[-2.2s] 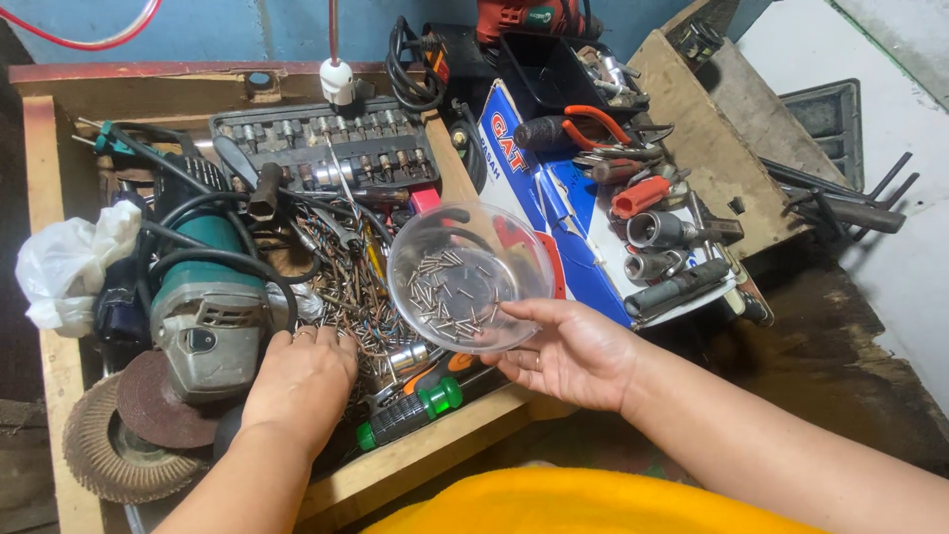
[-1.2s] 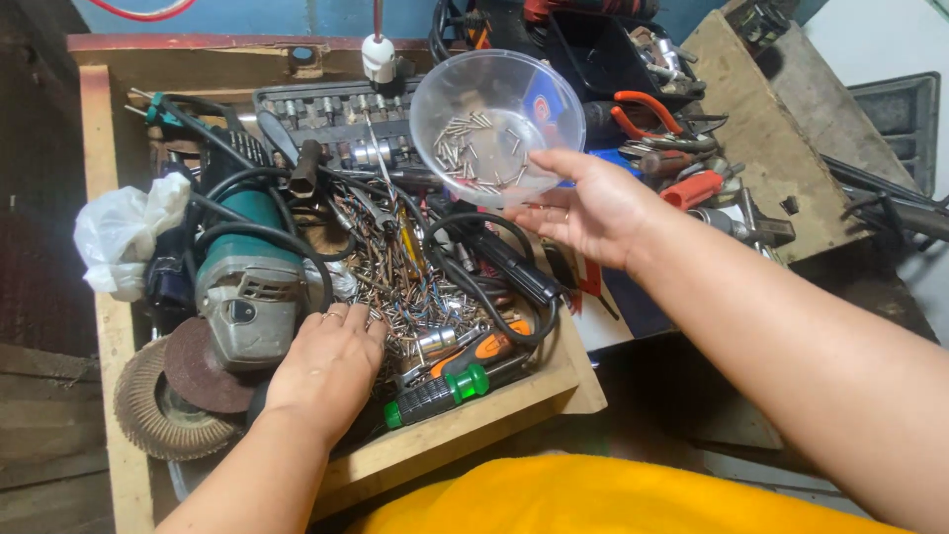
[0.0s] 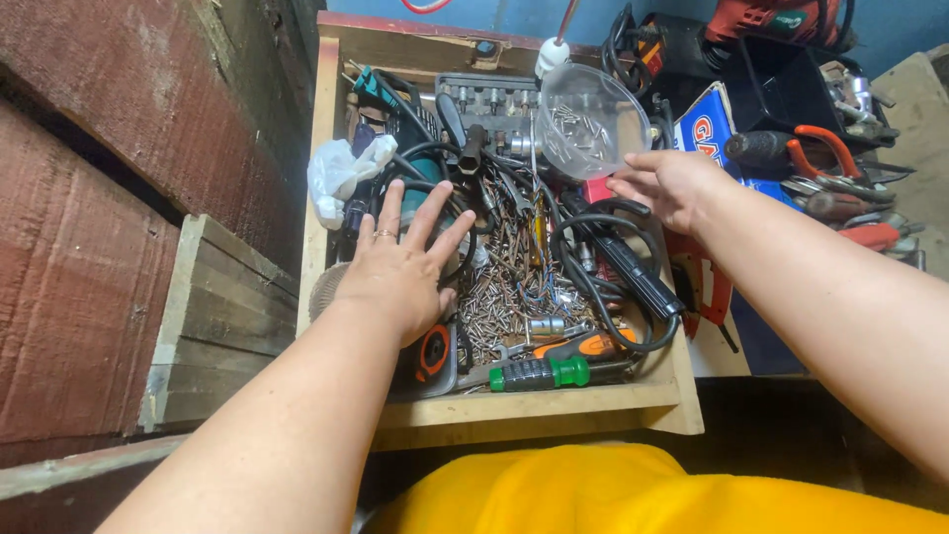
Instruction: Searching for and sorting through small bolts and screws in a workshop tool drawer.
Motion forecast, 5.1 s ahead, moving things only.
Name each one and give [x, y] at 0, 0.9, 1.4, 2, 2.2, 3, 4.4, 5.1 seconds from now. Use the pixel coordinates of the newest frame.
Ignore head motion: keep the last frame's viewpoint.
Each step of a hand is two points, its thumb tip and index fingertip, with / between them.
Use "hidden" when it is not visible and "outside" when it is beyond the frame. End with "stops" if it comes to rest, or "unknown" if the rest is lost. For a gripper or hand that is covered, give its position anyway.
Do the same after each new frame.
left hand: [452, 296]/[473, 210] [447, 278]/[458, 221] [444, 274]/[460, 228] [441, 284]/[456, 240] stops
right hand: [632, 157]/[624, 164] [651, 193]/[644, 200] [626, 230]/[630, 198] [621, 187]/[623, 177] [616, 196]/[626, 171] [592, 234]/[585, 211] [501, 326]/[508, 318] [620, 148]/[634, 120]

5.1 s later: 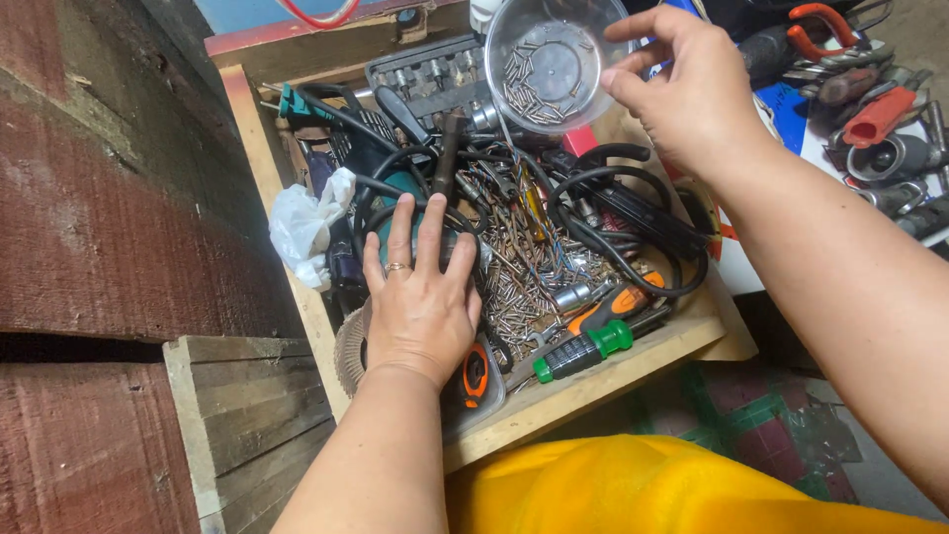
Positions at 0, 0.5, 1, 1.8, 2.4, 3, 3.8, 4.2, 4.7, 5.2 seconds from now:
left hand: [469, 292]/[468, 243] [472, 292]/[468, 242] [472, 292]/[469, 243] [474, 292]/[468, 245] [475, 293]/[470, 240] [476, 304]/[483, 230] stops
right hand: [607, 80]/[612, 42] [528, 298]/[514, 284] [561, 291]/[545, 279] [535, 301]/[524, 296] [533, 299]/[527, 293] [528, 300]/[530, 293] [589, 103]/[585, 95] [523, 307]/[522, 300] [522, 330]/[523, 312] [523, 324]/[525, 311]

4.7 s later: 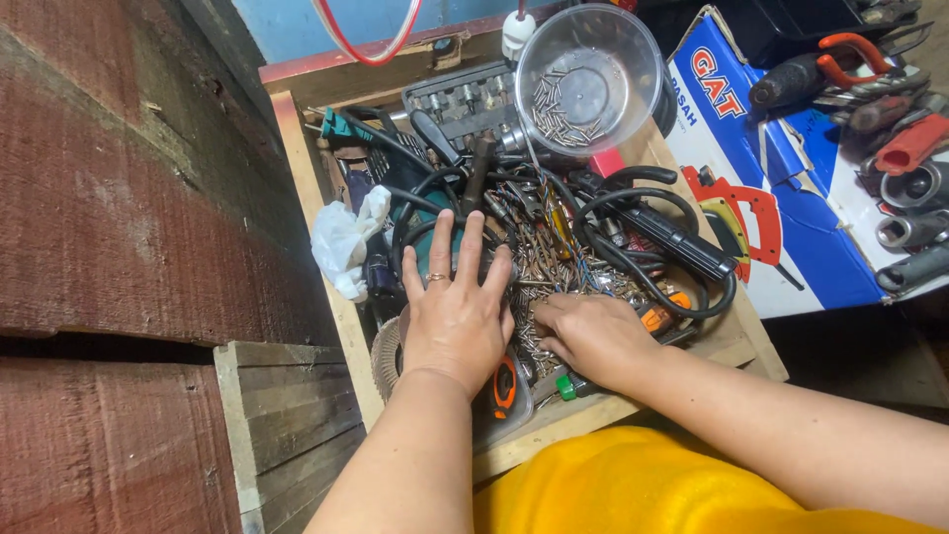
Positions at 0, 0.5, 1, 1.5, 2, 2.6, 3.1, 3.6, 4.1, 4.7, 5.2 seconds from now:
left hand: [501, 312]/[503, 253] [502, 310]/[503, 252] [502, 310]/[502, 251] [499, 310]/[501, 253] [496, 299]/[476, 212] [494, 299]/[480, 222] stops
right hand: [543, 344]/[545, 326] [545, 339]/[546, 325] [559, 337]/[561, 334] [630, 143]/[616, 139] [555, 309]/[549, 301] [547, 336]/[547, 320] [547, 339]/[542, 317] [542, 329]/[543, 314] [597, 105]/[586, 88] [526, 222]/[535, 204] [515, 227]/[531, 210]

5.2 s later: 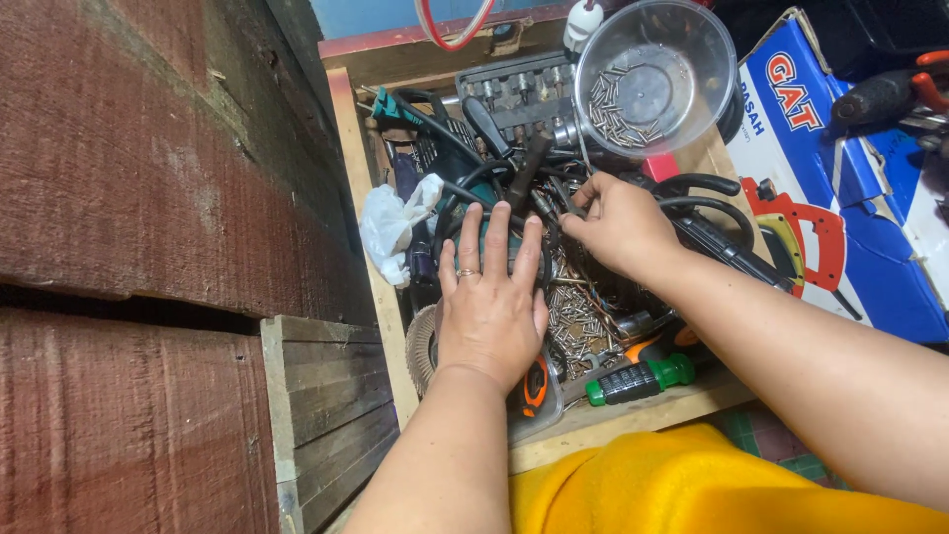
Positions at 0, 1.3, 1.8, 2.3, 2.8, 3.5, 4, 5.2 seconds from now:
right hand: [565, 226]/[583, 208] [593, 341]/[595, 332] [588, 345]/[591, 329] [586, 347]/[594, 339] [681, 110]/[693, 105] [583, 352]/[584, 333] [593, 349]/[588, 334] [587, 345]/[588, 334]

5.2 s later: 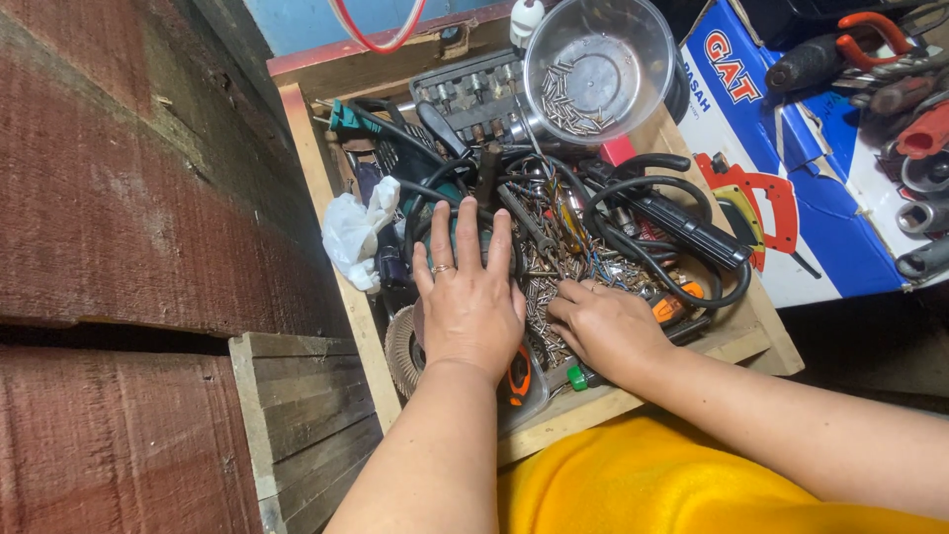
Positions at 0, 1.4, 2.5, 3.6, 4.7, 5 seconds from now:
right hand: [558, 329]/[558, 319] [568, 320]/[567, 302] [607, 311]/[612, 308] [629, 291]/[620, 251] [621, 278]/[629, 262] [645, 266]/[644, 258]

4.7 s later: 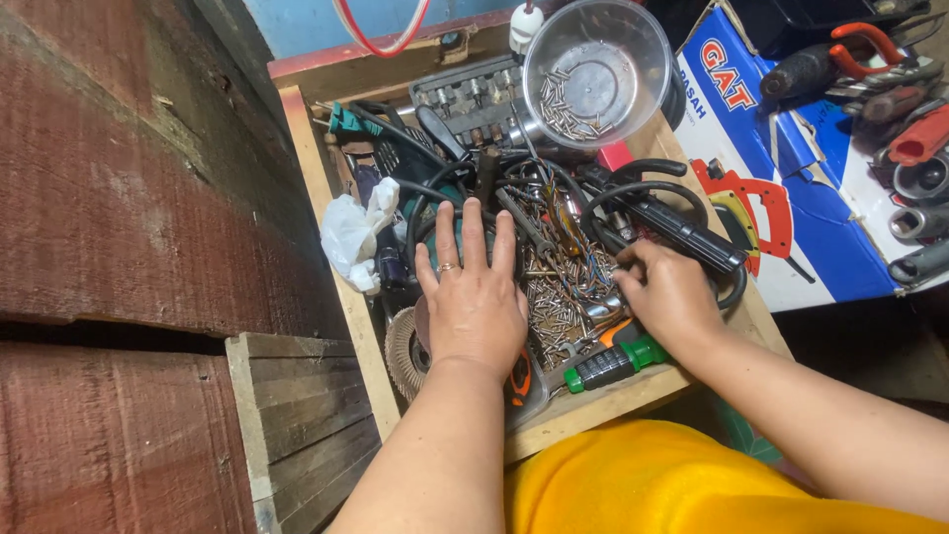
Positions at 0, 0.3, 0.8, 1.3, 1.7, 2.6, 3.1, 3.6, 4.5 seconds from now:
right hand: [616, 278]/[624, 262] [640, 265]/[639, 257] [623, 278]/[622, 260] [620, 272]/[628, 259] [611, 284]/[618, 269] [634, 263]/[640, 257] [629, 267]/[640, 263] stops

